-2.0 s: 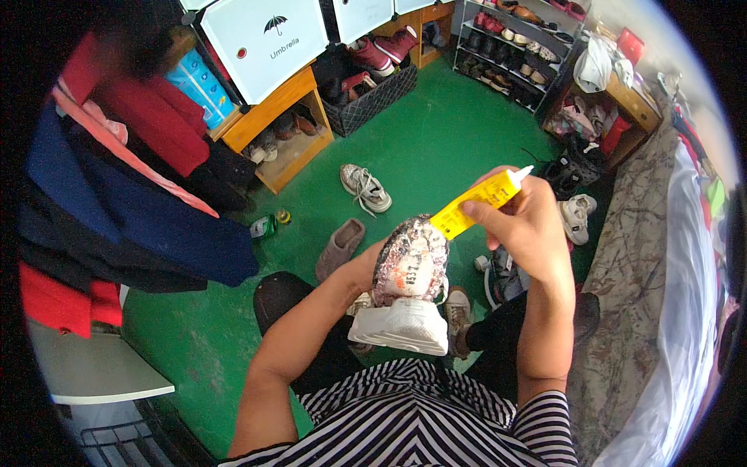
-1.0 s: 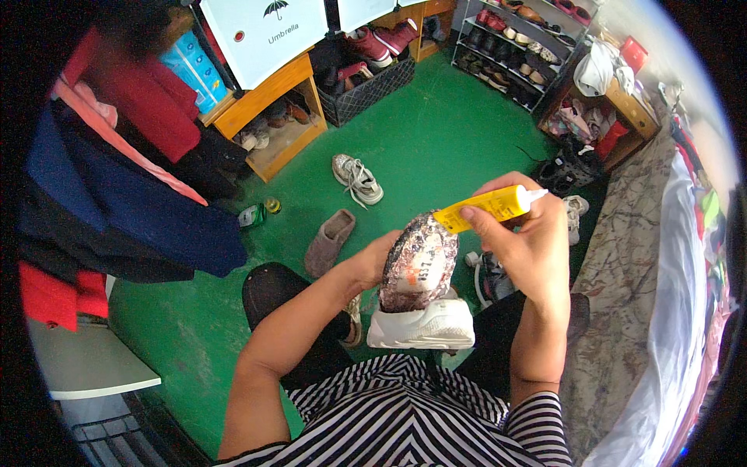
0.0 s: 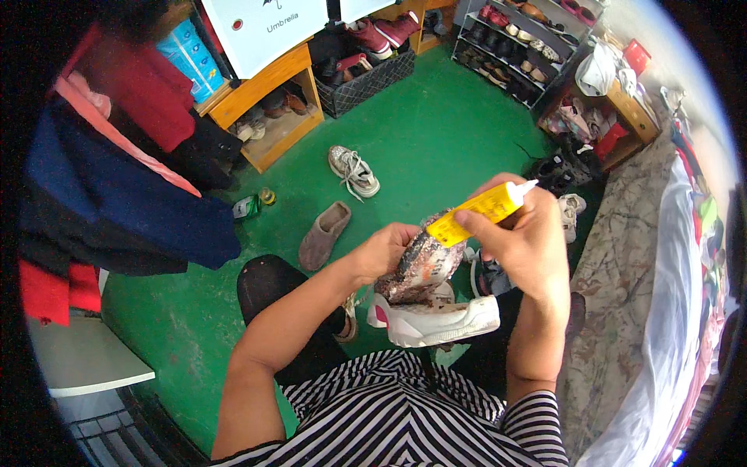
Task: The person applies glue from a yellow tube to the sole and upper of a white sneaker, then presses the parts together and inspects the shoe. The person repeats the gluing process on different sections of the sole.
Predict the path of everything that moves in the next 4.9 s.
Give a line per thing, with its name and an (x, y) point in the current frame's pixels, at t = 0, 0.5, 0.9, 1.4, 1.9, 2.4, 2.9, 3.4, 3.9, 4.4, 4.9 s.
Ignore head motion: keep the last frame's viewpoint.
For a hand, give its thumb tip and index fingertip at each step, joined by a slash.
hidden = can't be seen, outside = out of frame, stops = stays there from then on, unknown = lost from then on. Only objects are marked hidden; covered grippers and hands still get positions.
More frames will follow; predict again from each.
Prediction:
white sequined sneaker with detached sole: (428, 288) (430, 288) (428, 284) (418, 286) (409, 287) (407, 288) (399, 268) (301, 190) (239, 258) stops
yellow glue tube: (479, 212) (496, 213) (503, 210) (511, 250) (495, 254) (481, 240) (523, 204) (432, 199) (429, 242) stops
left hand: (432, 262)/(445, 248) (431, 265)/(446, 247) (429, 257)/(446, 240) (422, 245)/(436, 236) (394, 219)/(417, 213) (401, 228)/(403, 236) (383, 216)/(386, 211) (273, 165)/(296, 156) (247, 279)/(259, 275) (248, 290)/(260, 289) (254, 278)/(264, 278)
right hand: (461, 215)/(471, 212) (477, 218)/(487, 213) (486, 214)/(494, 208) (477, 262)/(487, 245) (466, 282)/(476, 263) (450, 284)/(453, 267) (551, 195)/(521, 188) (443, 197)/(435, 201) (435, 252)/(431, 255) (442, 253)/(438, 263) (403, 282)/(413, 276)

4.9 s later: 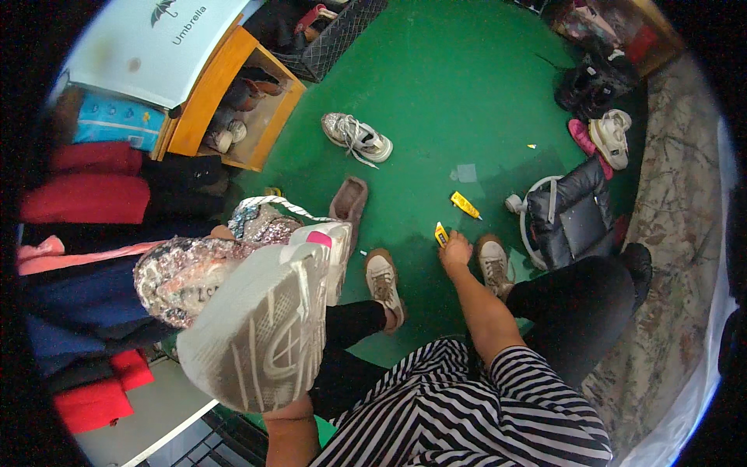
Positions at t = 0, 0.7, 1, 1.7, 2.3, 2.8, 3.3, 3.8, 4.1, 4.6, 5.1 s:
white sequined sneaker with detached sole: (247, 304) (276, 290) (270, 315) (338, 277) (395, 381) (443, 343) (440, 345) (444, 349) (452, 349) (463, 349) (466, 350)
flattened yellow glue tube with black label: (441, 236) (433, 231) (436, 227) (447, 182) (499, 414) (432, 371) (431, 378) (437, 381) (449, 382) (459, 392) (468, 393)
left hand: (269, 322)/(280, 313) (238, 256)/(254, 242) (239, 271)/(252, 261) (248, 229)/(268, 217) (360, 334)/(380, 310) (432, 291)/(456, 264) (438, 300)/(461, 274) (439, 308)/(462, 281) (452, 308)/(476, 286) (462, 300)/(478, 280) (465, 304)/(481, 289)
right hand: (442, 246)/(452, 236) (451, 216)/(460, 219) (428, 244)/(444, 240) (451, 193)/(449, 188) (506, 366)/(503, 350) (473, 345)/(473, 336) (470, 352)/(477, 341) (474, 355)/(488, 347) (484, 351)/(496, 347) (494, 359)/(509, 356) (500, 359)/(519, 356)

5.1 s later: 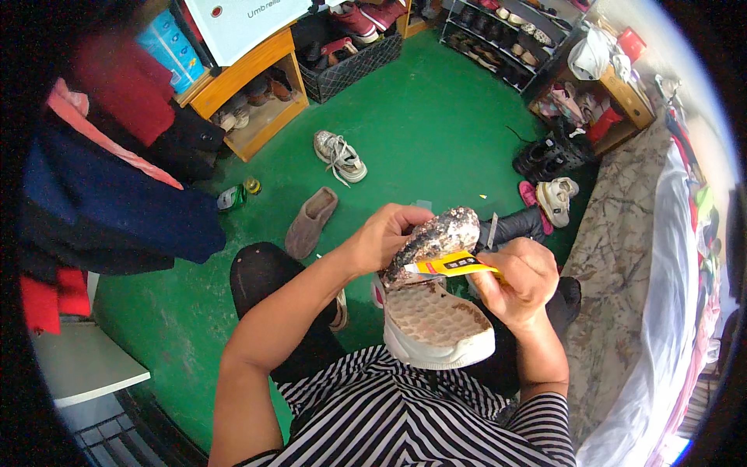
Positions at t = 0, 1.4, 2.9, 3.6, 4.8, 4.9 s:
white sequined sneaker with detached sole: (434, 290) (436, 287) (428, 272) (425, 280) (385, 275) (387, 276)
flattened yellow glue tube with black label: (454, 265) (485, 222) (475, 240) (462, 255) (554, 159) (557, 163)
left hand: (437, 248)/(449, 239) (436, 237)/(445, 234) (413, 237)/(426, 209) (410, 218)/(421, 218) (376, 253)/(370, 262) (378, 255)/(372, 265)
right hand: (469, 268)/(483, 259) (483, 226)/(495, 246) (461, 244)/(481, 255) (452, 262)/(472, 254) (553, 166)/(537, 172) (554, 167)/(538, 174)

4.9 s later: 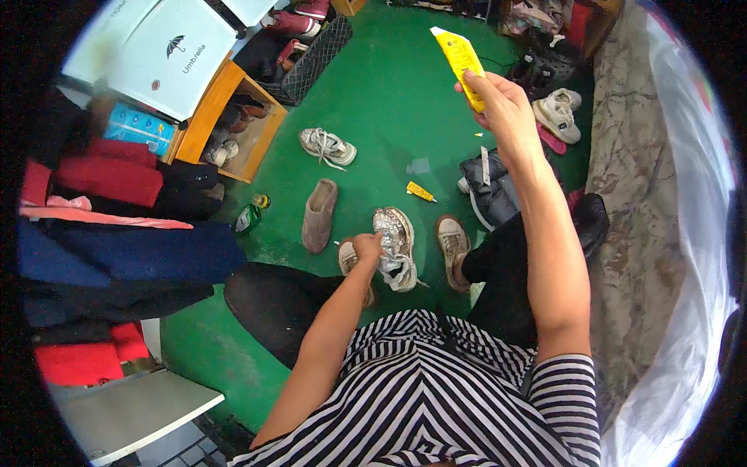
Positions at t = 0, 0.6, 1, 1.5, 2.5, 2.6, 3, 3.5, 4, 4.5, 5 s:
white sequined sneaker: (328, 146) (328, 146) (328, 146) (328, 146) (328, 146) (316, 149) (316, 150) (293, 105) (335, 113) (357, 43) (356, 52)
flattened yellow glue tube with black label: (462, 67) (425, 64) (385, 76) (353, 106) (392, 196) stops
left hand: (380, 231)/(379, 242) (352, 162)/(354, 162) (359, 160)/(369, 161) (360, 136)/(367, 145) (333, 160)/(325, 152) (334, 159)/(326, 152) (312, 142)/(312, 146) (267, 82)/(277, 88) (293, 99)/(306, 101) (379, 133)/(373, 106) (393, 139)/(400, 113)
right hand: (465, 73)/(455, 89) (438, 72)/(428, 82) (395, 90)/(380, 89) (389, 96)/(398, 88) (394, 119)/(396, 102) (397, 121)/(400, 105) (391, 122)/(398, 116) (366, 99)/(341, 142) (392, 92)/(335, 114) (438, 57)/(359, 65) (426, 70)/(362, 75)

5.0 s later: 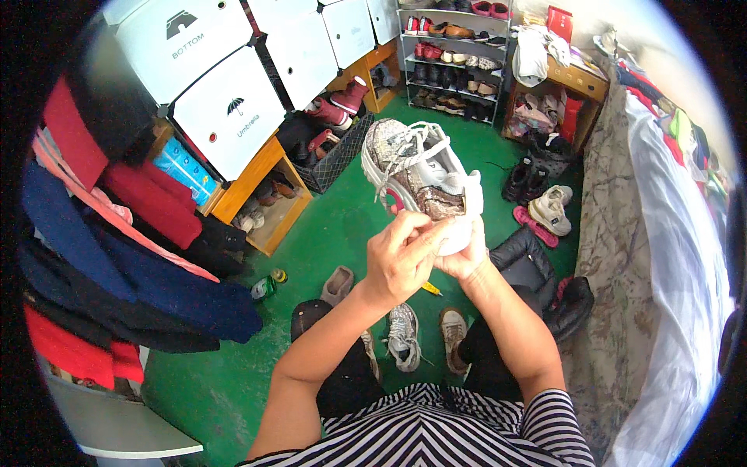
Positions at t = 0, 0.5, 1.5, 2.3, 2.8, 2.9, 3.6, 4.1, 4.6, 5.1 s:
white sequined sneaker: (424, 177) (423, 180) (424, 181) (432, 183) (436, 181) (437, 181) (436, 183) (430, 189) (439, 192) (410, 187)
left hand: (436, 239)/(445, 223) (438, 239)/(444, 233) (419, 230)/(417, 216) (425, 224)/(422, 204) (419, 219)/(415, 211) (419, 220)/(415, 214) (415, 220)/(412, 215) (403, 217)/(404, 211) (332, 199)/(334, 197) (361, 219)/(348, 222)
right hand: (460, 191)/(416, 189) (458, 194)/(418, 191) (465, 189)/(419, 185) (461, 189)/(425, 185) (465, 188)/(428, 180) (465, 189)/(428, 180) (458, 186)/(429, 182) (449, 187)/(424, 189) (465, 188)/(430, 187) (445, 184)/(404, 187)

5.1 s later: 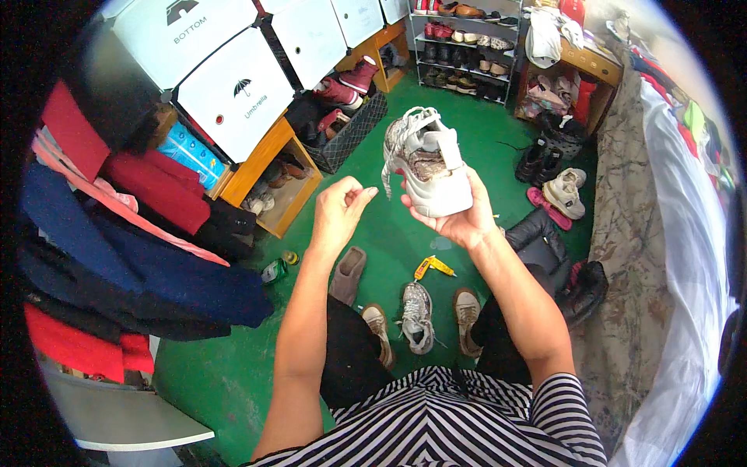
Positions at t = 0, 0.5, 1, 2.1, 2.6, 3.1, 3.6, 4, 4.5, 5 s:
white sequined sneaker: (426, 161) (409, 168) (409, 171) (389, 176) (395, 173) (396, 164) (393, 165) (388, 168) (379, 163) (377, 160)
left hand: (374, 197)/(360, 201) (375, 173)/(414, 175) (371, 172)/(411, 158) (367, 166)/(396, 155) (369, 166)/(397, 155) (365, 161)/(400, 147) (362, 163)/(395, 148) (363, 163)/(392, 150) (356, 162)/(375, 148) (342, 160)/(389, 147)
right hand: (461, 161)/(418, 163) (445, 165)/(401, 168) (445, 164)/(412, 168) (422, 209)/(423, 200) (423, 207)/(431, 202) (443, 170)/(443, 176) (423, 194)/(419, 173) (422, 199)/(422, 186) (422, 200)/(422, 192) (442, 171)/(436, 163)

